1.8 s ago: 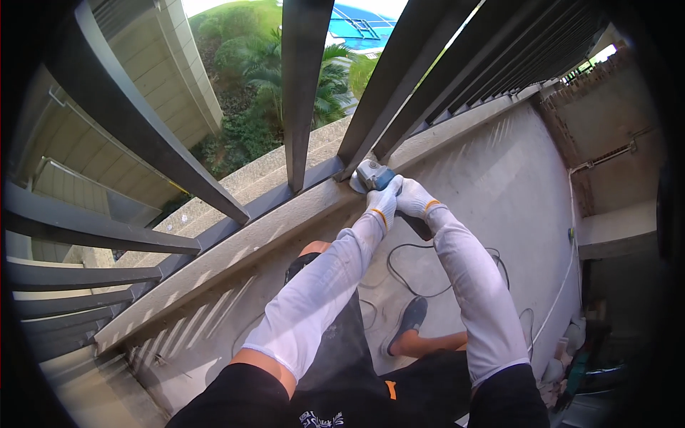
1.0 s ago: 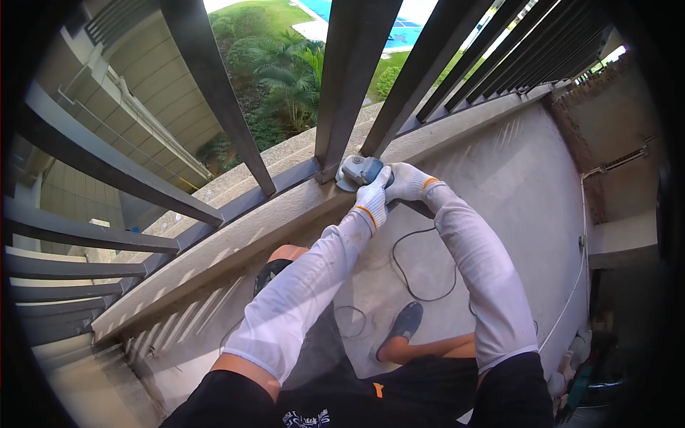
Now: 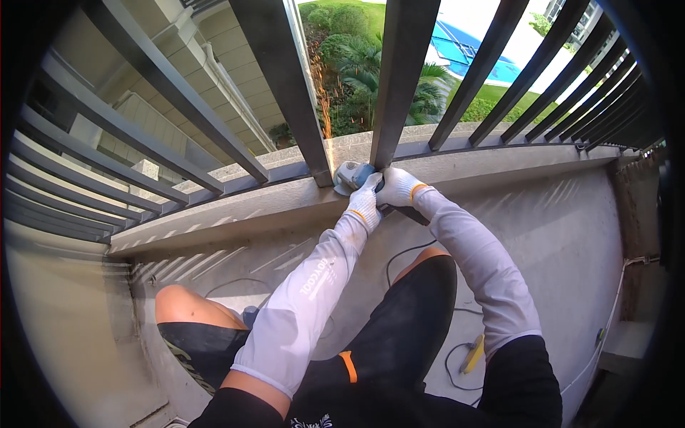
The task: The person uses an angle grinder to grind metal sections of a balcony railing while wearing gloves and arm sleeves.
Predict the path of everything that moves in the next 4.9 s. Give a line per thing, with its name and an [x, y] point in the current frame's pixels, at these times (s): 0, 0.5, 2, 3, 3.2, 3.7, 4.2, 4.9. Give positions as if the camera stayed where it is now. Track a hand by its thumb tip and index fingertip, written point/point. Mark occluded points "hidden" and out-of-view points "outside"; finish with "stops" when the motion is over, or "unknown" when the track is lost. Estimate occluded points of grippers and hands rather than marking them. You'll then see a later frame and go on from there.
blue corded angle grinder: [370, 180] [366, 183] [359, 183] [364, 192] [364, 197] [355, 192] [353, 189] [353, 187]
left hand: [377, 173]/[379, 176] [373, 175]/[375, 175] [367, 175]/[371, 176] [370, 189]/[372, 192] [372, 193]/[374, 198] [366, 191]/[367, 197] [362, 191]/[364, 198] [360, 191]/[361, 195]
right hand: [373, 199]/[380, 186] [371, 199]/[378, 186] [367, 201]/[371, 188] [366, 206]/[375, 203] [365, 206]/[374, 206] [351, 205]/[363, 206] [346, 202]/[360, 203] unknown

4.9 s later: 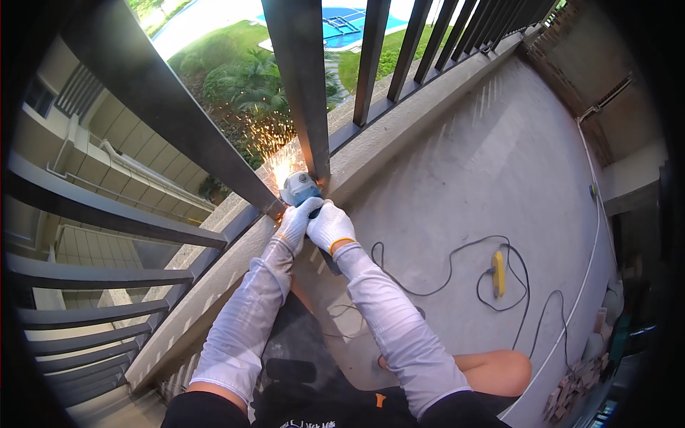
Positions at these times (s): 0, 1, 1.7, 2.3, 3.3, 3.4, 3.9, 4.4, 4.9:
blue corded angle grinder: [307, 200] [308, 197] [307, 197] [312, 202] [359, 201] [358, 200] [363, 196] [364, 193] [368, 187]
left hand: [317, 200]/[319, 203] [315, 197]/[319, 200] [314, 199]/[316, 201] [320, 205]/[323, 209] [368, 196]/[368, 204] [368, 195]/[368, 204] [374, 193]/[369, 202] [374, 192]/[370, 198] [377, 187]/[376, 194]

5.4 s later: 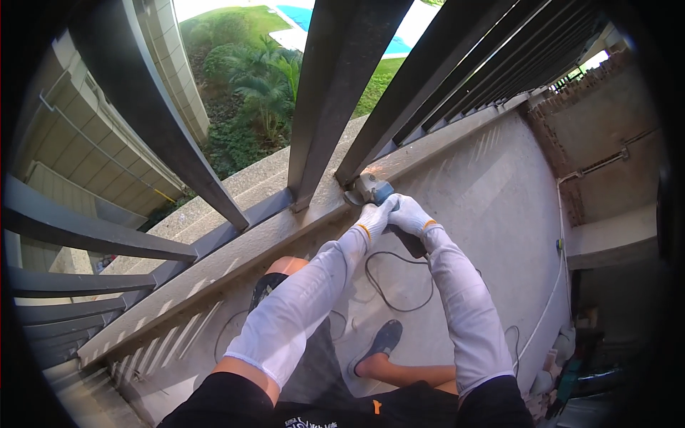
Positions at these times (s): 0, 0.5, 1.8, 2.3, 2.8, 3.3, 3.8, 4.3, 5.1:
blue corded angle grinder: [384, 197] [393, 195] [381, 173] [384, 171] [379, 168] [383, 171] [382, 171] stops
left hand: [394, 196]/[391, 207] [402, 192]/[397, 200] [380, 166]/[379, 164] [383, 163]/[381, 161] [384, 160]/[383, 158] [387, 163]/[384, 163] [385, 164]/[382, 164] stops
right hand: [383, 215]/[383, 207] [390, 216]/[391, 206] [394, 187]/[384, 172] [397, 184]/[387, 170] [397, 181]/[384, 167] [400, 184]/[390, 170] [396, 184]/[388, 172] [393, 183]/[387, 172] [388, 185]/[386, 175]

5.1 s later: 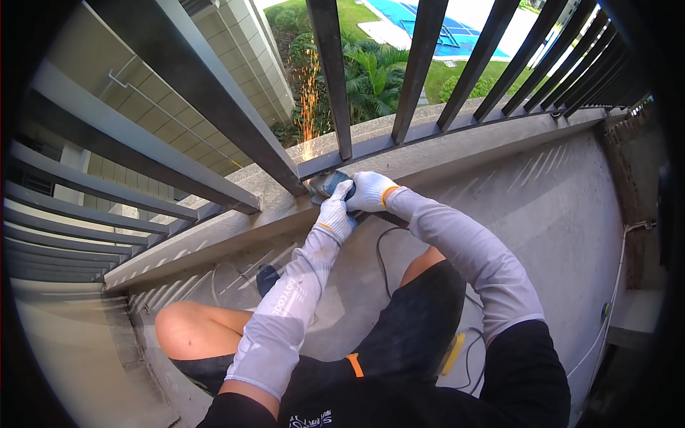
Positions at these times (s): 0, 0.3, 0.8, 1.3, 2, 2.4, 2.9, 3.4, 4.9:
blue corded angle grinder: [342, 188] [341, 189] [341, 188] [342, 188] [338, 199] [333, 203] [348, 190] [339, 189] [230, 268]
left hand: [348, 180]/[354, 181] [348, 182]/[352, 183] [346, 180]/[352, 180] [347, 179]/[353, 179] [341, 191]/[349, 189] [337, 198]/[343, 199] [354, 184]/[360, 185] [343, 183]/[352, 185] [300, 311]/[281, 295]
right hand: [346, 203]/[357, 191] [344, 203]/[354, 194] [345, 203]/[355, 190] [350, 203]/[356, 190] [344, 213]/[353, 203] [335, 220]/[345, 209] [349, 204]/[359, 193] [343, 204]/[352, 200] [219, 280]/[225, 277]

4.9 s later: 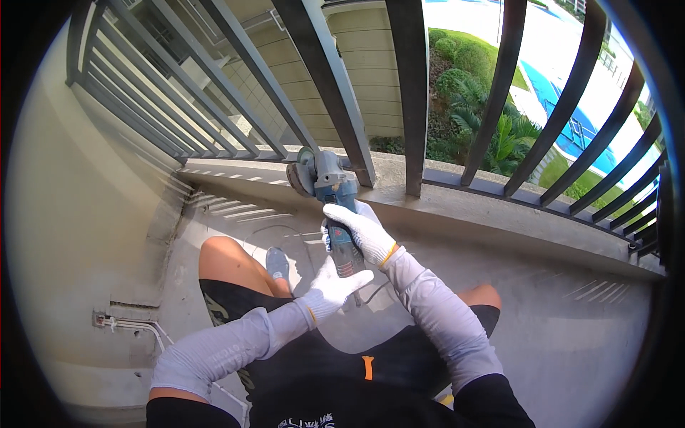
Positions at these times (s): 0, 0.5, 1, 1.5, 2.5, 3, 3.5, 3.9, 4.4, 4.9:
blue corded angle grinder: [337, 209] [325, 167] [311, 128] [333, 42] [358, 62] [337, 61] [339, 89] [334, 124] [333, 129] [331, 130]
left hand: [367, 276]/[356, 258] [333, 225]/[324, 217] [268, 113]/[290, 119] [343, 101]/[352, 96] [318, 103]/[319, 88] [273, 68]/[283, 56] [340, 98]/[347, 94] [330, 131]/[337, 128] [325, 141]/[338, 131] [325, 143]/[339, 133]
right hand: [328, 209]/[329, 212] [317, 163]/[319, 167] [304, 119]/[308, 121] [316, 51]/[341, 47] [353, 41]/[356, 43] [335, 40]/[354, 49] [347, 85]/[359, 85] [334, 127]/[342, 121] [340, 128]/[343, 127] [343, 127]/[347, 127]

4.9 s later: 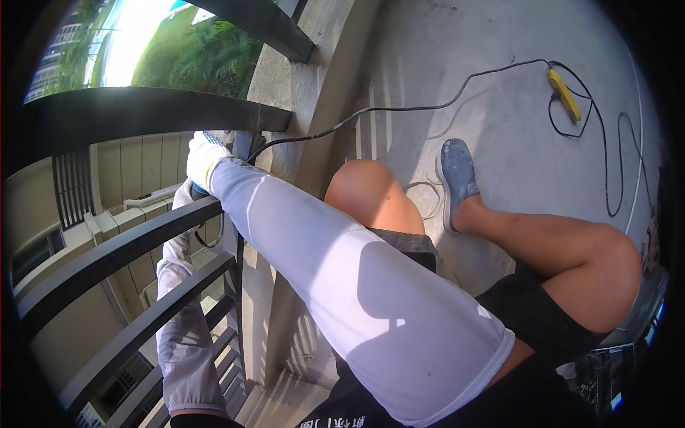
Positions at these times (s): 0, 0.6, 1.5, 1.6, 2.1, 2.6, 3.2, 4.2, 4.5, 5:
blue corded angle grinder: [200, 187] [197, 176] [189, 165] [190, 163] [191, 163] [192, 166] [193, 165] [195, 164] stops
left hand: [218, 196]/[206, 175] [212, 190]/[203, 163] [192, 184]/[197, 153] [193, 182]/[197, 153] [193, 181]/[196, 153] [196, 182]/[200, 154] [201, 182]/[202, 152] stops
right hand: [197, 168]/[199, 164] [197, 159]/[200, 154] [188, 150]/[197, 146] [190, 150]/[197, 145] [191, 149]/[200, 146] [190, 153]/[198, 147] [199, 152]/[202, 147] [194, 150]/[200, 144] [196, 151]/[202, 146] [199, 153]/[203, 150]

